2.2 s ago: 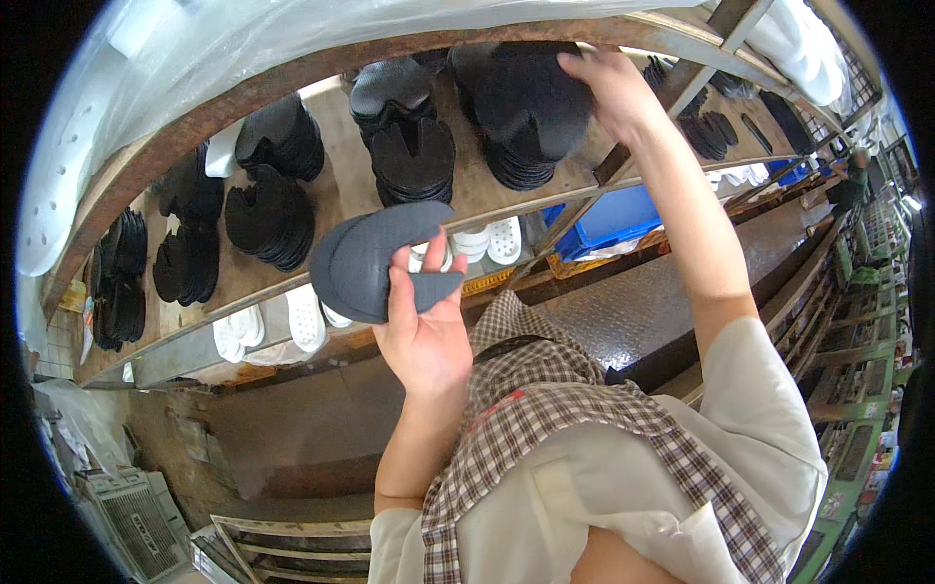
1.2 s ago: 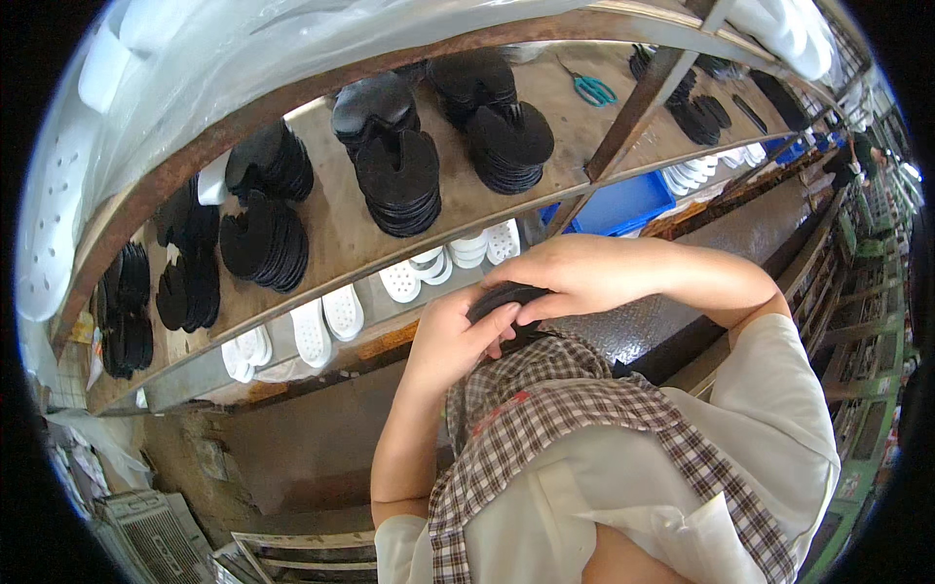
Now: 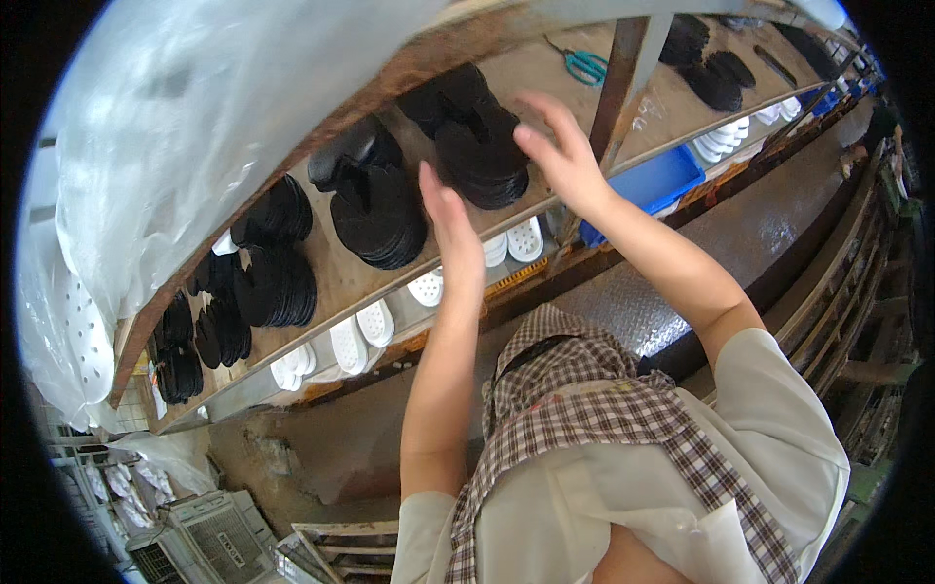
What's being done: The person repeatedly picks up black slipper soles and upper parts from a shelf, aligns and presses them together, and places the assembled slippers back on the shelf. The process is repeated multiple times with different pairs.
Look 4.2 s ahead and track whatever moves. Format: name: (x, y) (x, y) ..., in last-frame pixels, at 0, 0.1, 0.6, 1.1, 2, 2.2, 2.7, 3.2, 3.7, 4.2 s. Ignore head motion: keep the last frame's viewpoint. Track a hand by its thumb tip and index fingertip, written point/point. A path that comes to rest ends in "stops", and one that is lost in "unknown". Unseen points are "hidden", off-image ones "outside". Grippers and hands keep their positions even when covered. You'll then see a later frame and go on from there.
left hand: (445, 186)/(422, 164) (424, 168)/(419, 148) (438, 194)/(421, 175) (647, 259)/(644, 214) (734, 27)/(727, 17) (723, 8)/outside outside outside outside outside
right hand: (517, 130)/(516, 91) (531, 100)/(517, 89) (523, 135)/(520, 120) (682, 263)/(676, 266) (801, 117)/(796, 119) (796, 77)/(792, 77) (779, 53)/(776, 51) outside outside (734, 13)/(732, 12)

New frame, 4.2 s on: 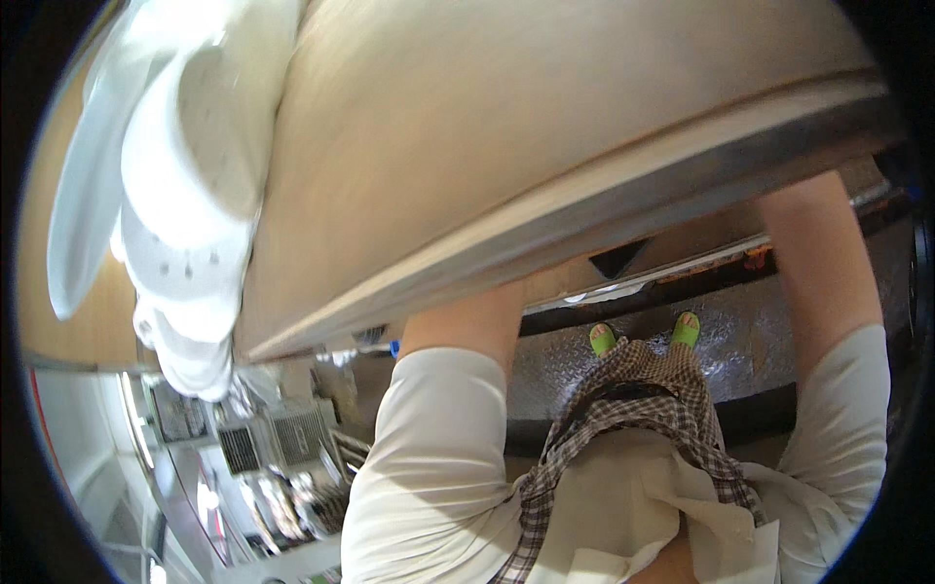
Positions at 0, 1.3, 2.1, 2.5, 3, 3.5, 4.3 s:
clear plastic bag of black sole parts: hidden hidden hidden (593, 75) (542, 22) (545, 21) hidden
left hand: (523, 42)/(502, 38) (543, 85)/(526, 80) (519, 94)/(504, 88) (547, 77)/(531, 71) (563, 79)/(551, 74) (541, 92)/(534, 77) (570, 109)/(569, 87)
right hand: (626, 19)/(628, 13) (744, 53)/(746, 25) (720, 59)/(722, 14) (660, 28)/outside (610, 40)/(613, 30) (617, 53)/(628, 32) (566, 48)/(583, 37)

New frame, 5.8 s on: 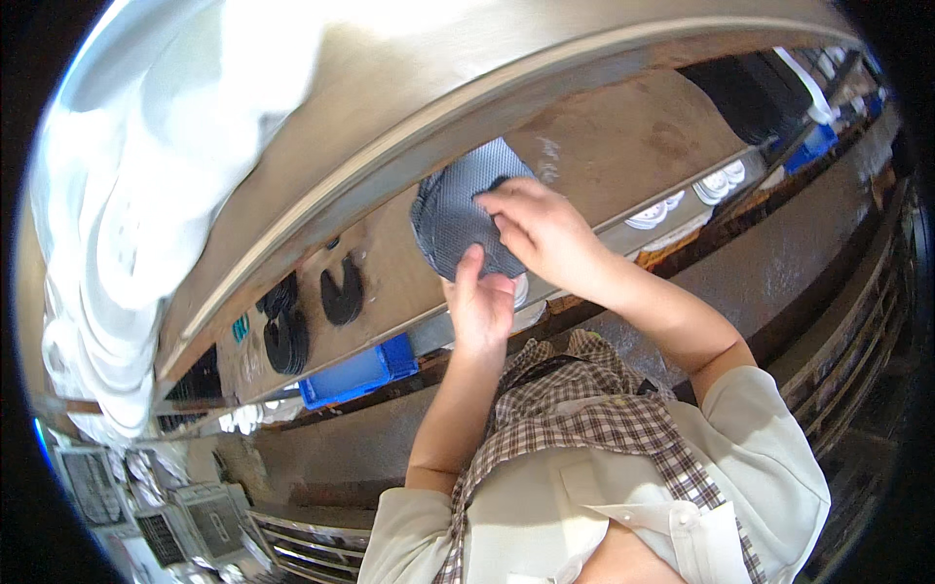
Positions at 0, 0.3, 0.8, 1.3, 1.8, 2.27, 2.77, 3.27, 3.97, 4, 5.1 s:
stack of black textured sole pieces: (467, 212) (386, 297) (343, 358) (353, 366) (368, 358) (351, 381) (351, 376) (354, 376) (351, 364) stops
black forefoot sole piece: hidden hidden (284, 266) (284, 266) (284, 266) (337, 201) (341, 202) (341, 213) (274, 277) stops
left hand: (476, 247)/(460, 219) (397, 333)/(409, 304) (308, 384)/(351, 342) (334, 375)/(361, 345) (359, 382)/(371, 346) (350, 408)/(359, 375) (349, 401)/(359, 370) (352, 399)/(359, 370) (326, 376)/(359, 347) (326, 374)/(360, 346) (327, 366)/(360, 338)
right hand: (505, 224)/(488, 207) (402, 303)/(411, 242) (349, 358)/(342, 310) (353, 360)/(338, 318) (350, 308)/(354, 266) (363, 206)/(346, 182) (361, 204)/(357, 177) (355, 214)/(363, 183) (371, 369)/(357, 331) (373, 369)/(359, 331) (363, 329)/(361, 314)

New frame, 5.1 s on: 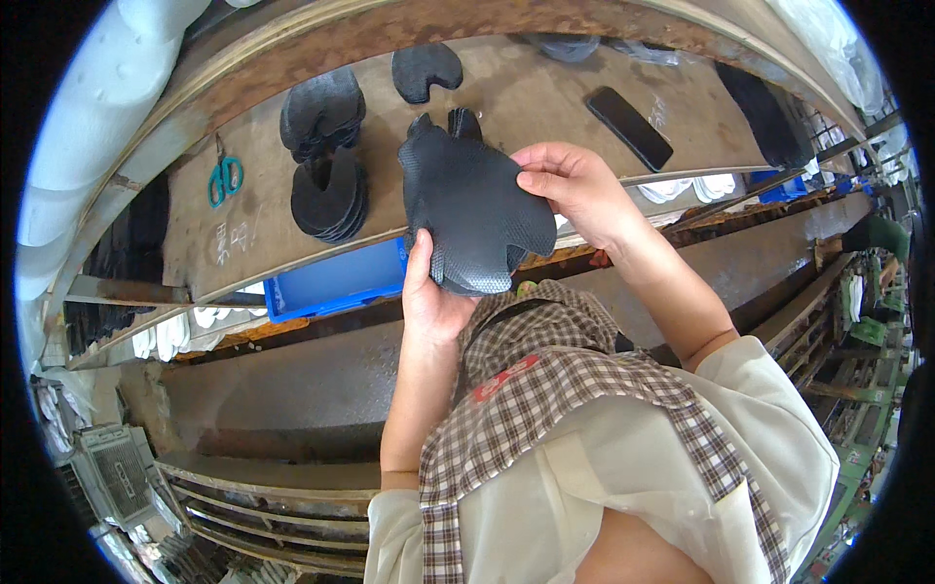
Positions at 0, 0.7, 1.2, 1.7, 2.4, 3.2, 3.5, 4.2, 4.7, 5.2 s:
stack of black textured sole pieces: (465, 219) (461, 233) (460, 250) (460, 247) (459, 220) (490, 236) (481, 223) (438, 281) (429, 284) (438, 275)
black forefoot sole piece: (489, 201) (520, 70) (437, 91) (434, 85) (420, 73) stops
black U-shaped heel piece: hidden hidden hidden hidden (478, 236) (479, 171) (522, 89) (452, 132) (441, 143) (442, 145)
left hand: (414, 227)/(455, 205) (415, 248)/(449, 224) (422, 274)/(448, 249) (424, 271)/(449, 247) (437, 236)/(464, 213) (424, 232)/(486, 205) (468, 244)/(475, 216) (424, 311)/(428, 276) (413, 315)/(421, 276) (417, 307)/(425, 269)
right hand: (520, 177)/(506, 163) (555, 48)/(551, 41) (453, 32)/(449, 31) (448, 54)/(449, 53) (485, 242)/(473, 172) (487, 194)/(465, 138) (548, 68)/(526, 69) (469, 138)/(447, 149) (467, 177)/(466, 126) (479, 184)/(445, 142)

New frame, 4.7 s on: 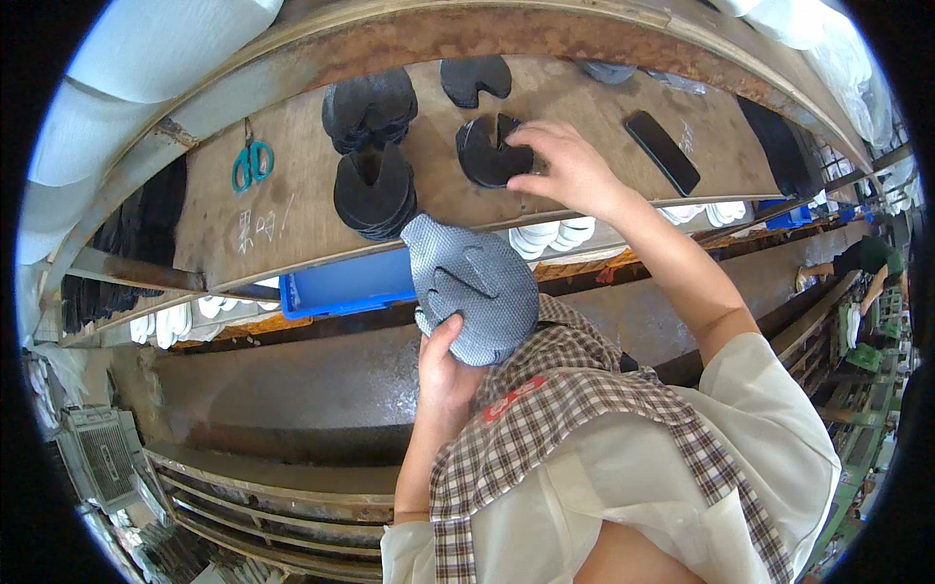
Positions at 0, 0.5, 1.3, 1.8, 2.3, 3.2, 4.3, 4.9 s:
stack of black textured sole pieces: (472, 291) (483, 282) (506, 254) (501, 257) (475, 274) (493, 250) (488, 238) (495, 241)
black U-shaped heel piece: hidden hidden (550, 212) (554, 216) (490, 149) stops
black forefoot sole piece: hidden hidden hidden hidden hidden (539, 94) (473, 76) (473, 76)
black U-shaped heel piece: hidden hidden hidden hidden hidden hidden (508, 254) (555, 138)
left hand: (457, 320)/(461, 282) (463, 313)/(466, 274) (496, 275)/(491, 245) (495, 276)/(482, 248) (440, 296)/(459, 268) (458, 266)/(476, 241) (438, 255)/(492, 226) (429, 257)/(496, 228)
right hand: (515, 187)/(518, 136) (523, 194)/(492, 149) (543, 226)/(540, 183) (544, 210)/(545, 179) (508, 134)/(512, 112) (569, 59)/(562, 47) (557, 318)/(515, 264) (563, 206)/(568, 135)

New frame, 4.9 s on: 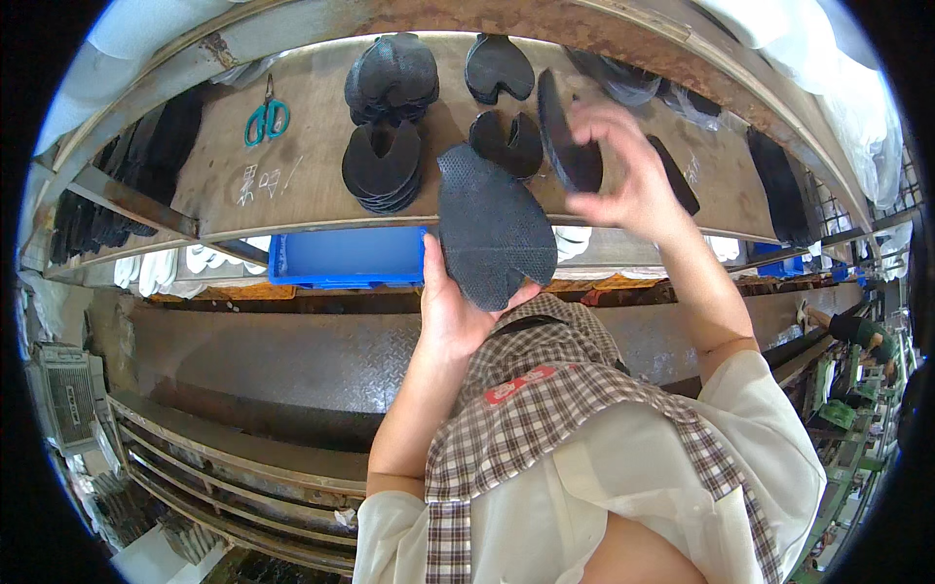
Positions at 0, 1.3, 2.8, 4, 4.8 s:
stack of black textured sole pieces: (492, 231) (480, 223) (476, 192) (491, 224) (498, 239)
black U-shaped heel piece: (567, 139) (509, 133) (509, 133) hidden hidden
black forefoot sole piece: hidden (505, 212) (500, 75) (500, 75) hidden
black U-shaped heel piece: hidden hidden (497, 218) (496, 125) (496, 125)
black forefoot sole piece: hidden hidden hidden (501, 206) (501, 82)
left hand: (425, 234)/(495, 220) (454, 228)/(460, 202) (449, 218)/(466, 193) (450, 223)/(473, 204) (455, 230)/(474, 209)
right hand: (564, 204)/(580, 137) (524, 188)/(517, 177) (521, 285)/(506, 228) (521, 185)/(517, 180) (530, 27)/(529, 25)

